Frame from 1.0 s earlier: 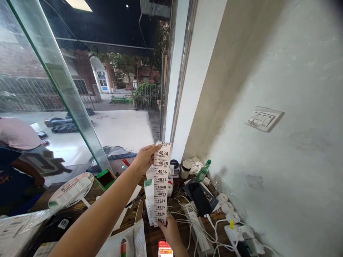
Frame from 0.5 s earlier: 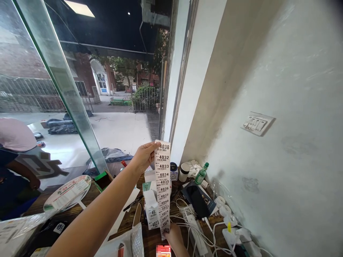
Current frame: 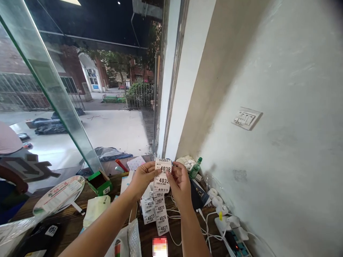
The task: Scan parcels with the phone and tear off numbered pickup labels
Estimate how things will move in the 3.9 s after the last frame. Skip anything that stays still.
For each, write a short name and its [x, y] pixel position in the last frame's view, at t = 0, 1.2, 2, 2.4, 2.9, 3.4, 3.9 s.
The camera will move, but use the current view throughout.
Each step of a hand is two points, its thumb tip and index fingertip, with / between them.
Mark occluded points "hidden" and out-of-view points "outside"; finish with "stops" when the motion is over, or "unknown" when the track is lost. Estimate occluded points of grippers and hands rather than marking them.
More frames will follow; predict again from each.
strip of numbered pickup labels: [161, 191] [160, 189] [162, 200] [164, 202] [161, 200] [157, 195] [158, 193]
left hand: [163, 171]/[163, 164] [152, 156]/[159, 160] [152, 162]/[159, 169] [163, 215]/[167, 216] [163, 209]/[165, 207] [157, 177]/[156, 179] [158, 198]/[149, 190]
right hand: [168, 172]/[173, 163] [163, 180]/[160, 179] [160, 198]/[157, 196] [166, 179]/[162, 178] [169, 180]/[167, 178] [159, 209]/[155, 199] [165, 186]/[168, 183]

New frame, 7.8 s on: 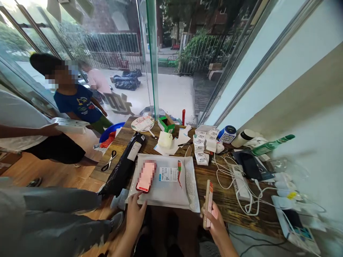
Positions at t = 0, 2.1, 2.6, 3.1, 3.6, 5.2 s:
black smartphone in a tan case: [208, 205] [144, 189] [145, 187] [145, 195] [147, 195] [149, 200]
left hand: [146, 199]/[142, 192] [120, 196]/[129, 190] [130, 208]/[144, 180] [122, 220]/[136, 181] [126, 223]/[132, 182] unknown
right hand: [203, 205]/[204, 197] [137, 196]/[141, 180] [141, 195]/[142, 181] [156, 211]/[160, 180] [151, 232]/[147, 200] [148, 191]/[148, 181]

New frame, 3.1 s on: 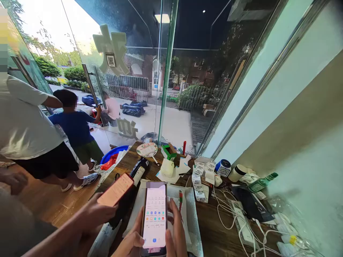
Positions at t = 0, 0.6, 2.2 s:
black smartphone in a tan case: [155, 218] [155, 220] [158, 224]
right hand: [168, 228]/[170, 201] [166, 245]/[162, 216] [163, 209]/[159, 203]

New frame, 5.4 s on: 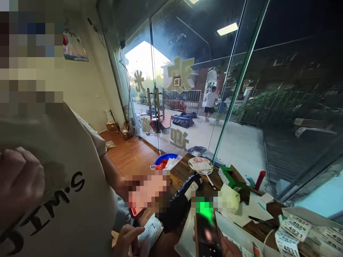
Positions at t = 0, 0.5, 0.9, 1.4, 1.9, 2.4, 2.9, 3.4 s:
black smartphone in a tan case: hidden [225, 256] outside outside outside outside outside outside
smartphone in a red case: [148, 194] [162, 210] [172, 209] [213, 227] [216, 211] stops

